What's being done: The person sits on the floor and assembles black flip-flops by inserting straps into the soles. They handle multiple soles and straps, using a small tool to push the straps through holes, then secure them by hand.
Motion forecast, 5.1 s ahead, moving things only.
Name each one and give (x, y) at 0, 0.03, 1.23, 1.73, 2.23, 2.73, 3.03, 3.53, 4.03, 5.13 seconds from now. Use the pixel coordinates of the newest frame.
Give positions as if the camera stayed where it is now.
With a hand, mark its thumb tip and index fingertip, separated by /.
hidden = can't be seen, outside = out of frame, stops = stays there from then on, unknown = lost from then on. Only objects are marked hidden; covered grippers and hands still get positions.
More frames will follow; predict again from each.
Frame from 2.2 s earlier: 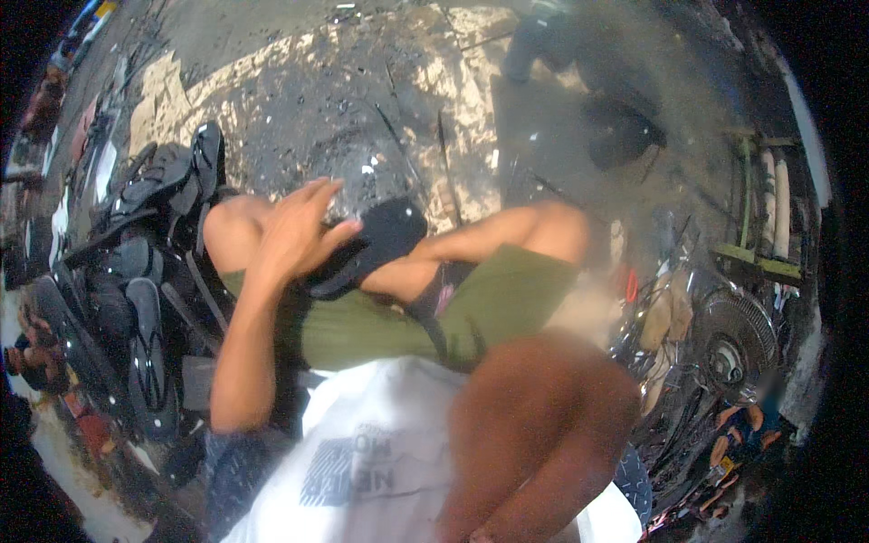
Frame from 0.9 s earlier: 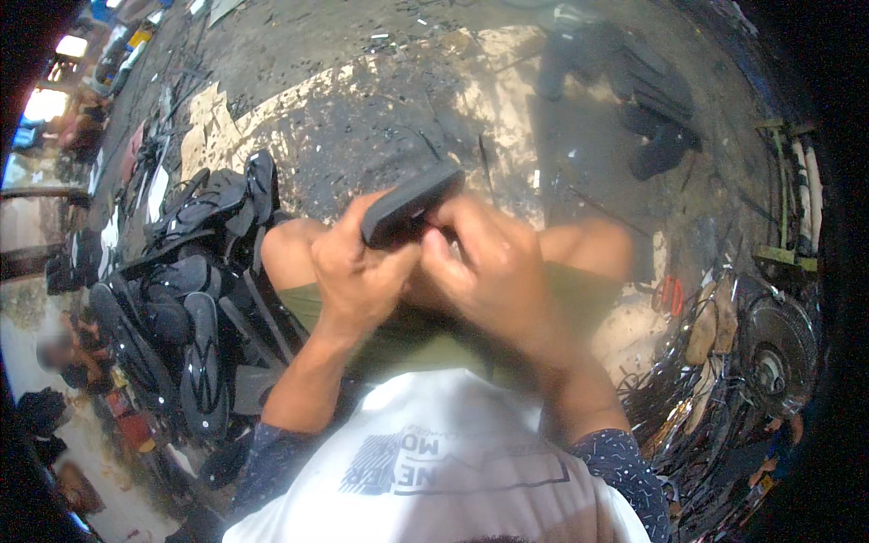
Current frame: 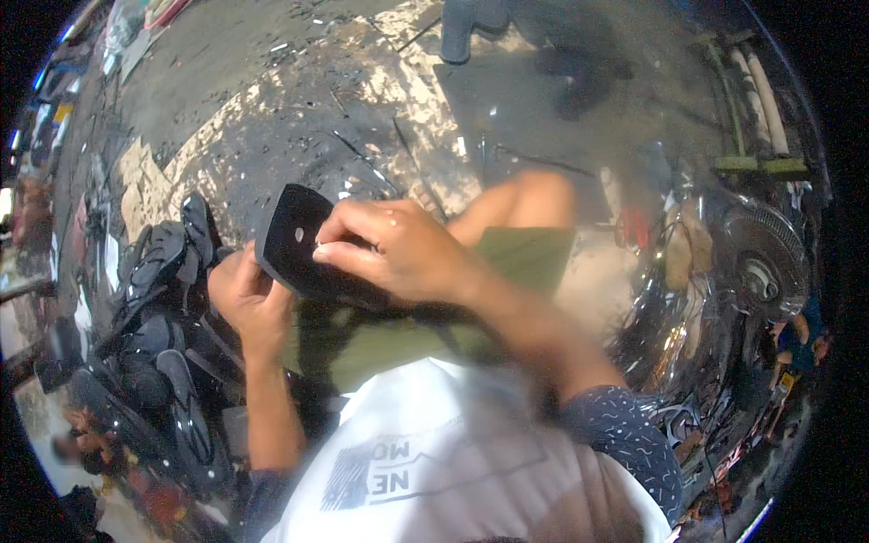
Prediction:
black flip-flop with strap: (323, 252) (316, 256) (335, 253) (296, 244) (287, 239) (293, 234) (320, 226) (318, 224) (302, 214) (243, 347)
left hand: (290, 259)/(285, 250) (286, 256)/(281, 249) (301, 215)/(313, 182) (290, 225)/(289, 205) (314, 244)/(298, 228) (322, 245)/(270, 213) (328, 256)/(303, 212) (324, 253)/(307, 212) (298, 243)/(289, 218) (189, 372)/(179, 341)
right hand: (324, 255)/(331, 235) (321, 256)/(327, 235) (344, 242)/(335, 232) (356, 159)/(364, 140) (314, 232)/(323, 218) (328, 238)/(332, 221) (328, 234)/(335, 228) (331, 243)/(342, 235) (336, 239)/(333, 198) (267, 237)/(260, 215)

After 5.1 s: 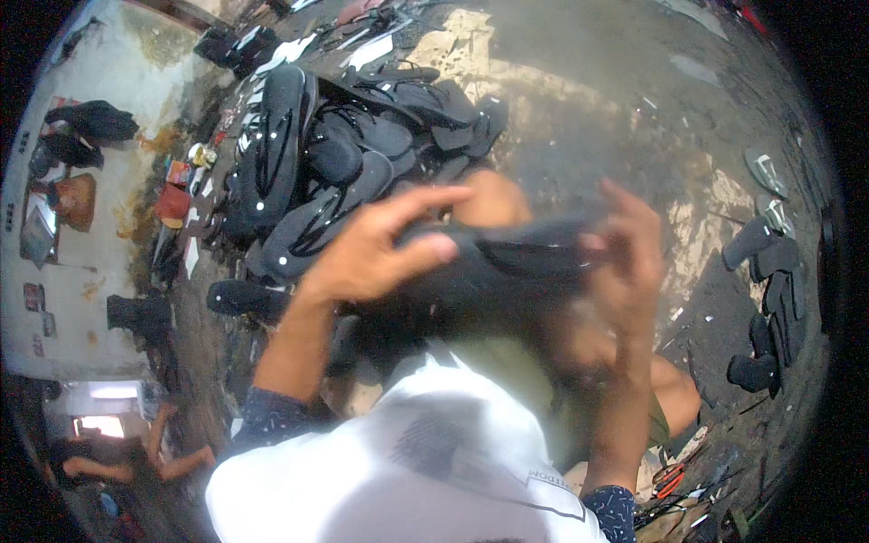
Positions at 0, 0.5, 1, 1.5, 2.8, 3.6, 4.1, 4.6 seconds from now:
bundle of black straps: hidden hidden (551, 528) (577, 542) outside (626, 172) (627, 197) (685, 209)
left hand: (433, 219)/(444, 188) (478, 122)/(489, 93) (588, 123)/(604, 101) (586, 110)/(593, 92) (630, 139)/(641, 137) (633, 14)/(646, 13) (654, 209)/(658, 165) (693, 199)/(692, 206)
right hand: (600, 239)/(616, 225) (711, 391)/(712, 385) (574, 536)/outside outside outside (590, 267)/(608, 248) (594, 227)/(612, 211) (767, 203)/(769, 181)

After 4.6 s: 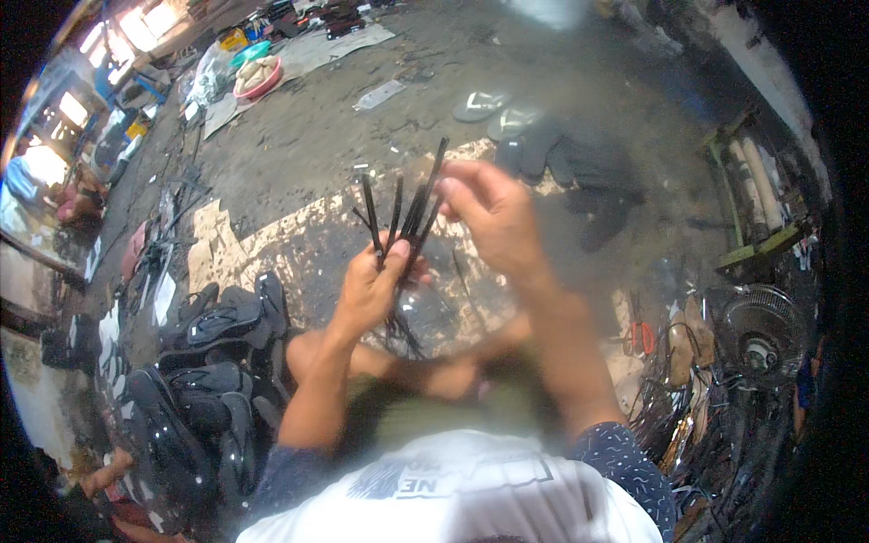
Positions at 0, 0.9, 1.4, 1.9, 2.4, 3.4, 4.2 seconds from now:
bundle of black straps: (399, 258) (365, 263) (397, 272) (225, 249) (420, 238) (400, 262) (381, 278)
left hand: (402, 242)/(413, 240) (362, 221)/(381, 210) (384, 240)/(398, 219) (226, 210)/(226, 199) (382, 195)/(399, 193) (363, 202)/(374, 174) (390, 236)/(413, 215)
right hand: (443, 187)/(439, 164) (430, 178)/(427, 165) (416, 185)/(415, 178) (653, 88)/(651, 85) (442, 130)/(437, 123) (402, 179)/(401, 171) (389, 212)/(380, 200)

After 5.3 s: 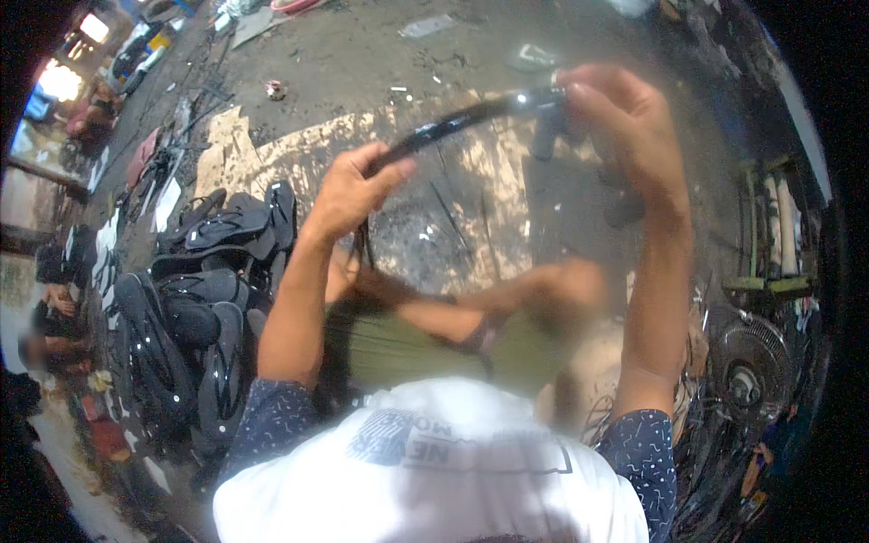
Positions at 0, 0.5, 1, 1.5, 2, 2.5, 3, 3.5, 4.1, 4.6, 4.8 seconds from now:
bundle of black straps: (441, 129) (425, 133) (373, 165) (393, 189) (404, 181) (387, 237) (438, 218) (458, 221) (459, 243) (424, 206) (427, 228)
red-handled scissors: (646, 326) (646, 326) (646, 326) (646, 326) (646, 326) (651, 330) (633, 280) (502, 265) (510, 291) (549, 316) (632, 321)
left hand: (403, 168)/(393, 174) (339, 126)/(335, 158) (278, 108)/(320, 104) (241, 101)/(280, 104) (330, 117)/(376, 98) (351, 162)/(357, 187) (462, 195)/(447, 206) (479, 225)/(476, 208) (456, 252)/(476, 231) (443, 211)/(433, 202) (446, 213)/(416, 198)
right hand: (572, 90)/(563, 81) (555, 153)/(551, 143) (513, 207)/(508, 194) (502, 217)/(495, 201) (399, 234)/(416, 214) (633, 287)/(639, 288) (616, 277)/(618, 268) (518, 259)/(467, 284) (516, 269)/(477, 305) (573, 294)/(538, 312) (626, 315)/(623, 323)

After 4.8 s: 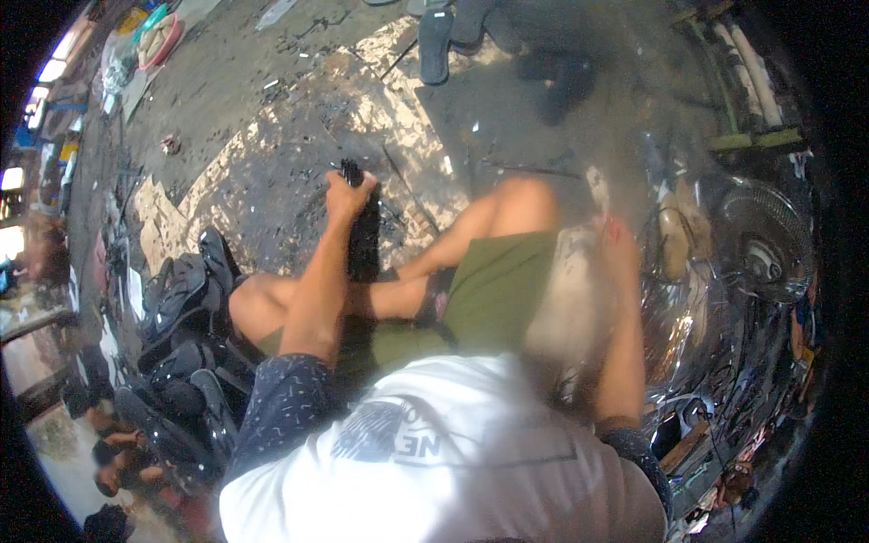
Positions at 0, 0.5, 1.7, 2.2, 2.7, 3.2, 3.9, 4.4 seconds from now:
bundle of black straps: (356, 204) (392, 194) (315, 170) (300, 157) (371, 185) stops
red-handled scissors: (610, 225) (642, 243) stops
black sole with white label: (433, 48) (433, 48) (433, 48) (433, 48) (433, 48) (437, 33) (492, 18) (437, 127)
black sole with white dot: (565, 92) (565, 92) (565, 92) (565, 92) (565, 92) (572, 93) (572, 32) (488, 94)
stack of black soles: (547, 31) (547, 31) (547, 31) (547, 31) (547, 31) (547, 31) (541, 55) (495, 121)
plain black sole: (472, 16) (472, 16) (472, 16) (472, 16) (472, 16) (472, 16) (473, 4) (420, 96)
thin black strap scrap: (405, 183) hidden hidden (399, 122) hidden hidden hidden hidden
left hand: (369, 181)/(335, 178) (393, 182)/(379, 172) (320, 153)/(316, 155) (294, 118)/(295, 128) (323, 152)/(303, 142) (433, 54)/(400, 44) (483, 25)/(440, 13) (437, 143)/(383, 123)
right hand: (601, 221)/(602, 228) (467, 164)/(475, 159) (637, 161)/(648, 162) (446, 142)/(443, 148) (713, 180)/(704, 174) (593, 93)/(600, 108) (572, 31)/(584, 44) (521, 48)/(525, 44)

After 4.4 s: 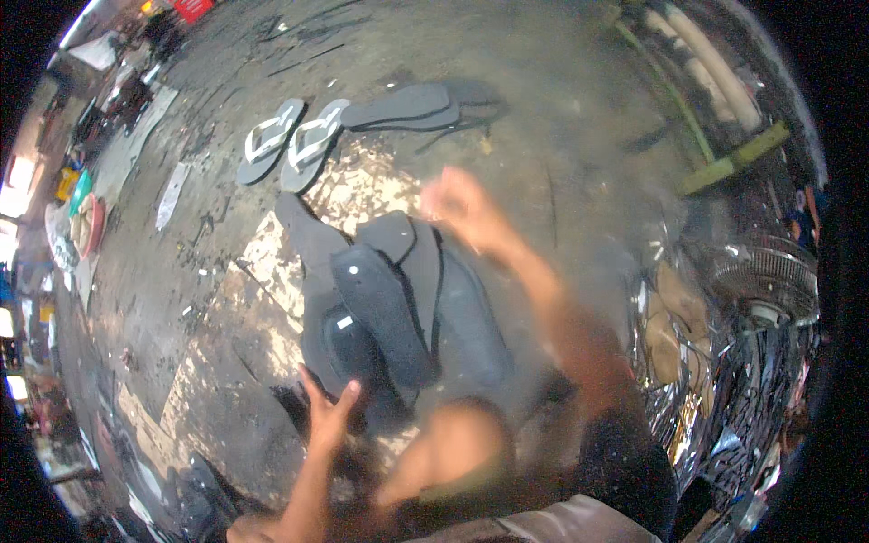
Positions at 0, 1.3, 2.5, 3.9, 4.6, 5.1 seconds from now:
black sole with white label: (356, 360) (367, 362) (367, 362) (308, 520) (318, 507) (302, 479)
plain black sole: (326, 326) (344, 368) hidden hidden hidden hidden
pair of plain black soles: (401, 109) (298, 227) hidden hidden hidden hidden
left hand: (361, 382)/(302, 357) (267, 252)/(270, 224) (269, 540)/(251, 522) outside/(250, 535) outside outside
right hand: (425, 216)/(431, 196) (481, 118)/(466, 75) (287, 508)/(285, 492) outside outside outside

